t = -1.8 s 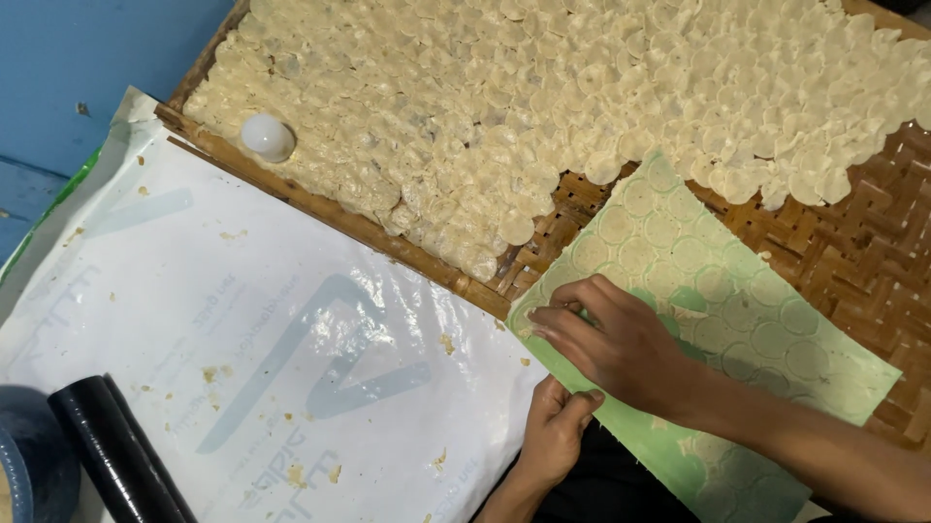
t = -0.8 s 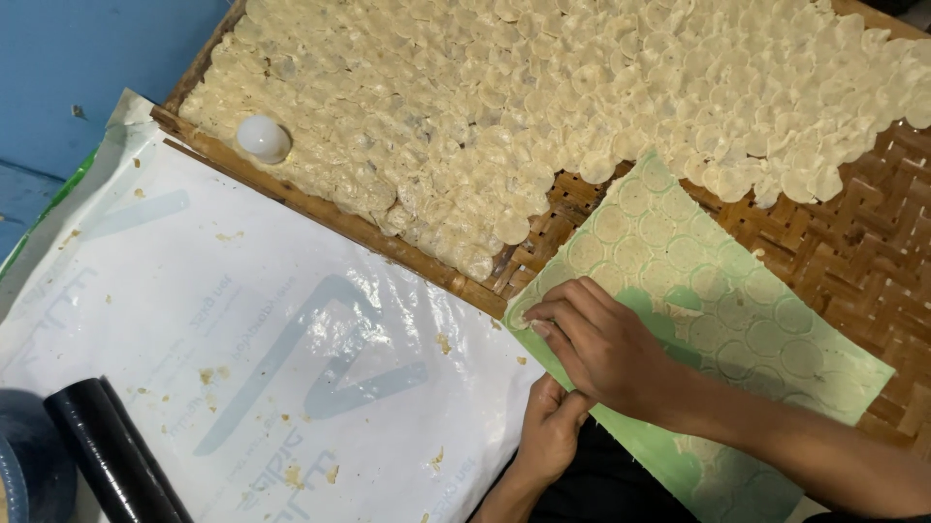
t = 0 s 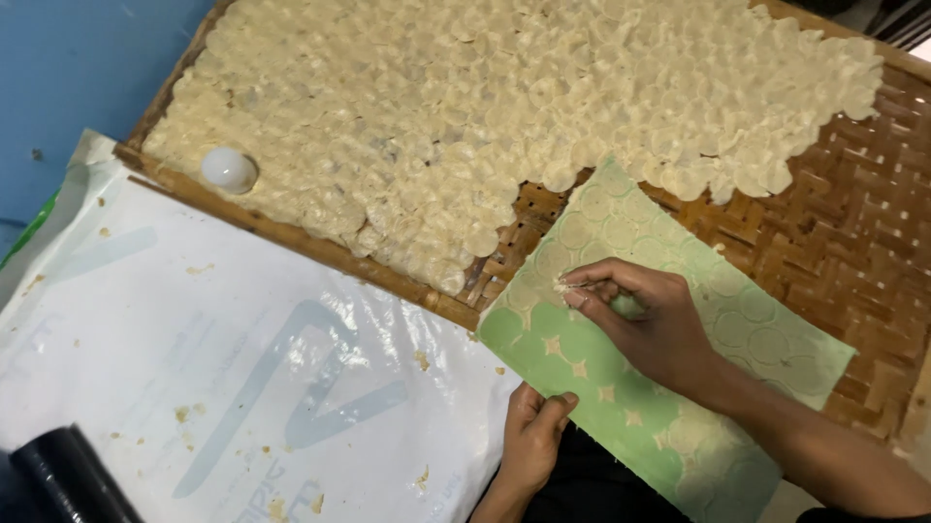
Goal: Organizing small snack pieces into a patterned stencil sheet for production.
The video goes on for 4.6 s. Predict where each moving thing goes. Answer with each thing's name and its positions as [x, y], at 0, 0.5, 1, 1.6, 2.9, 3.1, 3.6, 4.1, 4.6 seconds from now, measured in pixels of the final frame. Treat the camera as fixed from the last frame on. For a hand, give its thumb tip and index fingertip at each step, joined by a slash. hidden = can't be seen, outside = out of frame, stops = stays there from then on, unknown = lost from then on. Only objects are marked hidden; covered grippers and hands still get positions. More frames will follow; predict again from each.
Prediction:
round dough chip: [564, 288] [774, 196] [817, 155] [815, 152] hidden hidden hidden hidden hidden
round dough chip: hidden [581, 286] [581, 286] [581, 286] [581, 286] [581, 286] [585, 285] [611, 288] [800, 181]
right hand: [578, 301]/[570, 285] [789, 199]/[788, 186] [837, 157]/[838, 145] [831, 153]/[832, 144] [601, 292]/[598, 282] [598, 291]/[591, 274] [594, 299]/[590, 272] [639, 295]/[631, 285] [827, 178]/[830, 169]

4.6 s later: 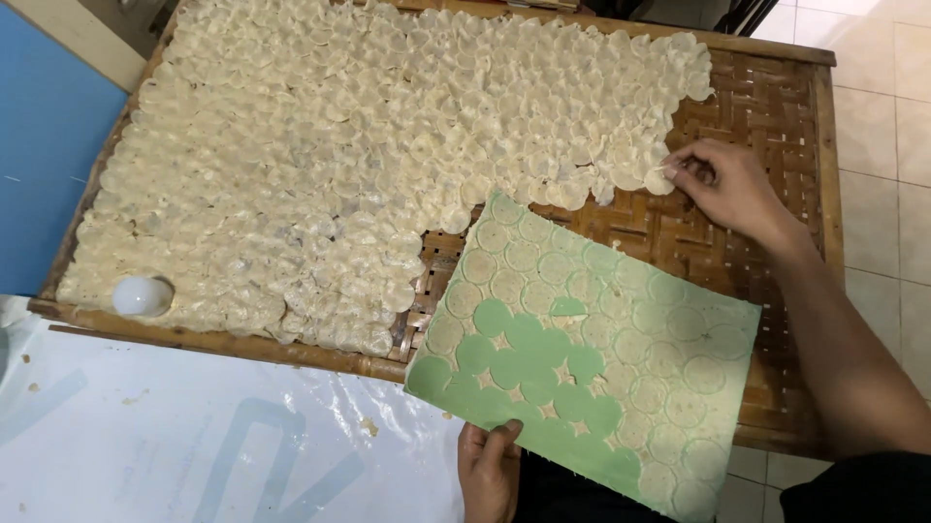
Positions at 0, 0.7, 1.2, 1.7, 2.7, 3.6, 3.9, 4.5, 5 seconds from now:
green stencil sheet: [582, 352] [598, 359] [616, 381] [611, 389] [594, 371] [618, 369] stops
round dough chip: [659, 180] [683, 139] hidden hidden hidden hidden hidden hidden hidden
round dough chip: [464, 299] [464, 299] [464, 299] [464, 299] [464, 299] [464, 299] [495, 298] stops
left hand: [512, 432]/[511, 415] [521, 434]/[515, 409] [529, 454]/[525, 428] [528, 451]/[523, 432] [521, 429]/[519, 406] [535, 435]/[536, 407] stops
right hand: [670, 175]/[672, 167] [702, 143]/[703, 112] [733, 216]/[763, 163] [736, 317]/[757, 253] [728, 365]/[735, 311] [529, 314]/[506, 290] [518, 308]/[515, 296] stops

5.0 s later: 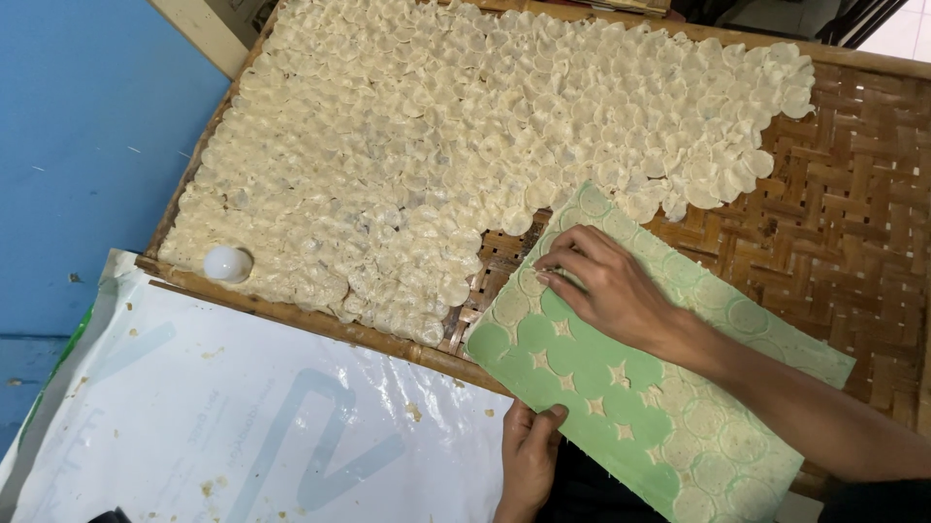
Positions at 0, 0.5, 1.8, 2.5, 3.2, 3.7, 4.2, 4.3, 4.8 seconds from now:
green stencil sheet: [650, 360] [656, 362] [636, 357] [651, 336] stops
round dough chip: [534, 279] [536, 284] [769, 129] hidden hidden hidden hidden hidden hidden
round dough chip: [511, 307] [511, 307] [511, 307] [511, 307] [517, 271] [518, 271] [519, 272] [521, 268] [525, 255]
left hand: [558, 417]/[563, 391] [560, 418]/[565, 391] [542, 409]/[540, 377] [548, 386]/[546, 344] [550, 384]/[551, 343] [550, 385]/[553, 345] stops
right hand: [549, 280]/[545, 271] [552, 291]/[549, 283] [785, 127]/[786, 113] [587, 283]/[571, 251] [536, 276]/[530, 257] [529, 274]/[524, 259] [534, 278]/[525, 270] [535, 276]/[530, 266] [538, 259]/[537, 247]

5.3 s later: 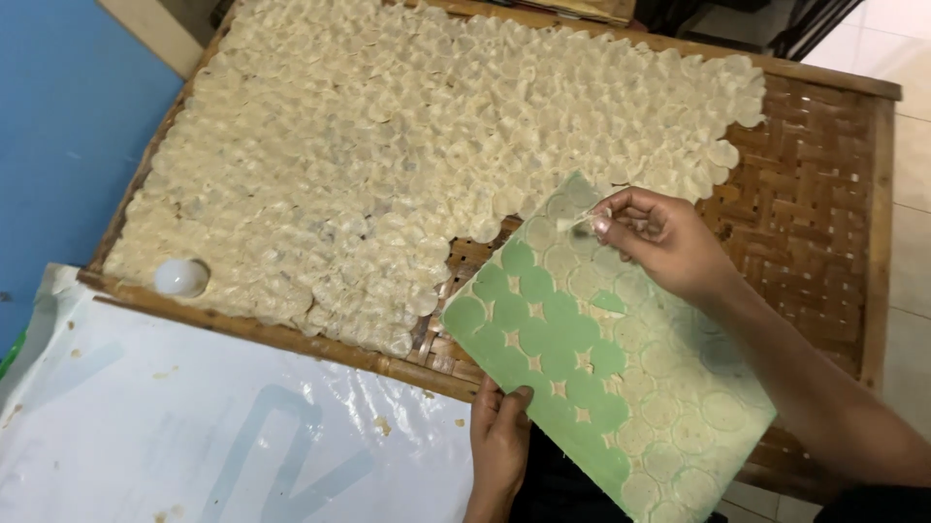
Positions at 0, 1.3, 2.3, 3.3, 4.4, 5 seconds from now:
round dough chip: [573, 222] [748, 122] hidden hidden hidden hidden
round dough chip: [540, 234] [540, 234] [540, 234] [565, 235] [730, 166] [784, 75]
right hand: [602, 233]/[594, 224] [749, 126]/[757, 120] [585, 242]/[580, 229] [563, 240]/[562, 233] [737, 163]/[735, 152] [788, 76]/[791, 69]

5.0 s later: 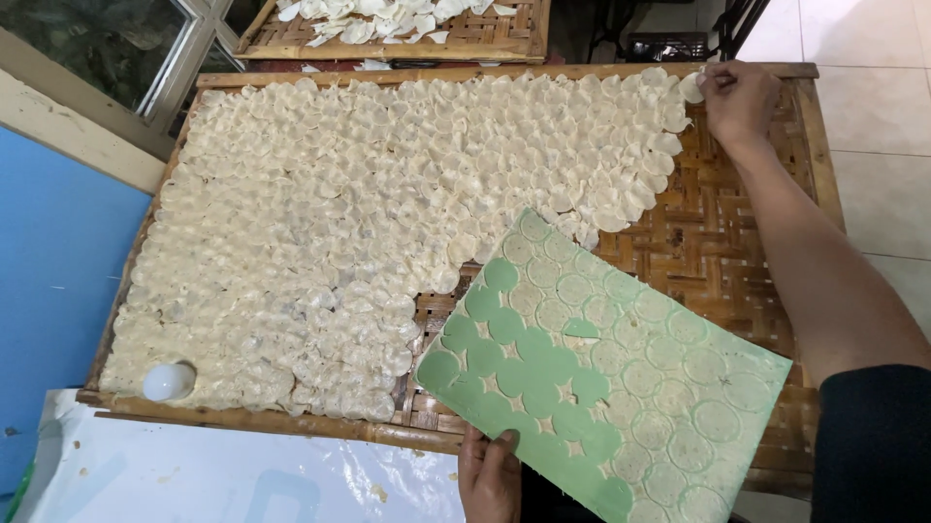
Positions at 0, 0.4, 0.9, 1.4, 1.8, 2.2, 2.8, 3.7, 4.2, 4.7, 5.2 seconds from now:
round dough chip: [525, 299] [525, 299] [525, 299] [531, 299] [529, 301] [558, 294] [693, 118] hidden hidden hidden hidden
left hand: [510, 444]/[500, 401] [507, 443]/[497, 403] [514, 439]/[509, 400] [518, 443]/[514, 400] [521, 444]/[519, 400] [515, 438]/[513, 401] [513, 436]/[510, 402] [517, 434]/[512, 396] [522, 434]/[518, 397] stops
right hand: [706, 83]/[706, 76] [709, 81]/[708, 68] [560, 259]/[547, 249] [541, 303]/[532, 292] [545, 308]/[533, 297] [579, 298]/[566, 287] [701, 117]/[705, 110] [567, 246]/[558, 232] [545, 249]/[531, 235] [540, 245]/[539, 220] [547, 253]/[542, 243]

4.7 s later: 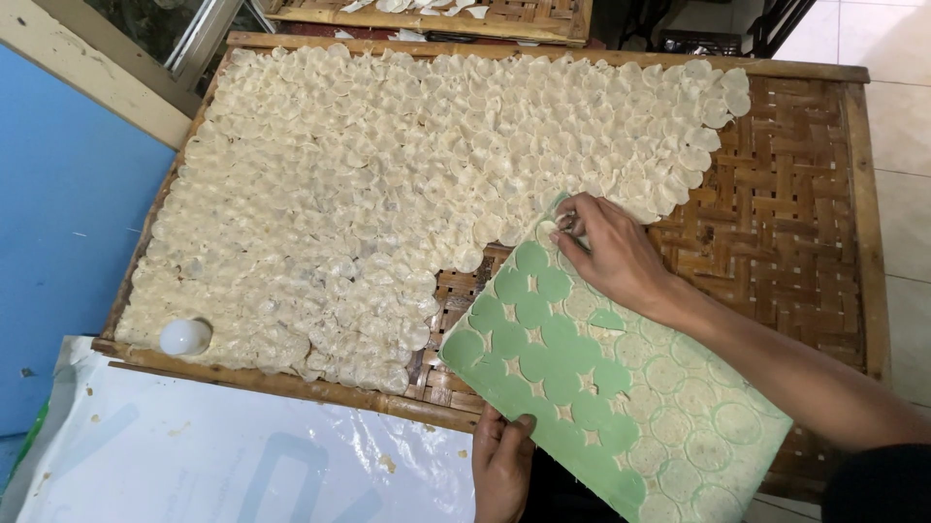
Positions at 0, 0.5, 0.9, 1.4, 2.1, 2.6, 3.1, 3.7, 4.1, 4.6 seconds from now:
round dough chip: [548, 231] [560, 235] [600, 224] [676, 198] [731, 121] [741, 122] stops
round dough chip: [579, 305] [579, 305] [579, 305] [579, 305] [579, 305] [579, 305] [579, 305] [595, 307] [641, 269] [719, 152]
right hand: [562, 237]/[563, 212] [569, 246]/[566, 235] [617, 230]/[611, 212] [690, 197]/[686, 184] [745, 116]/[745, 108] [656, 214]/[654, 187] [604, 305]/[584, 295] [607, 312]/[598, 306] [662, 275]/[652, 260] [734, 151]/[739, 141]

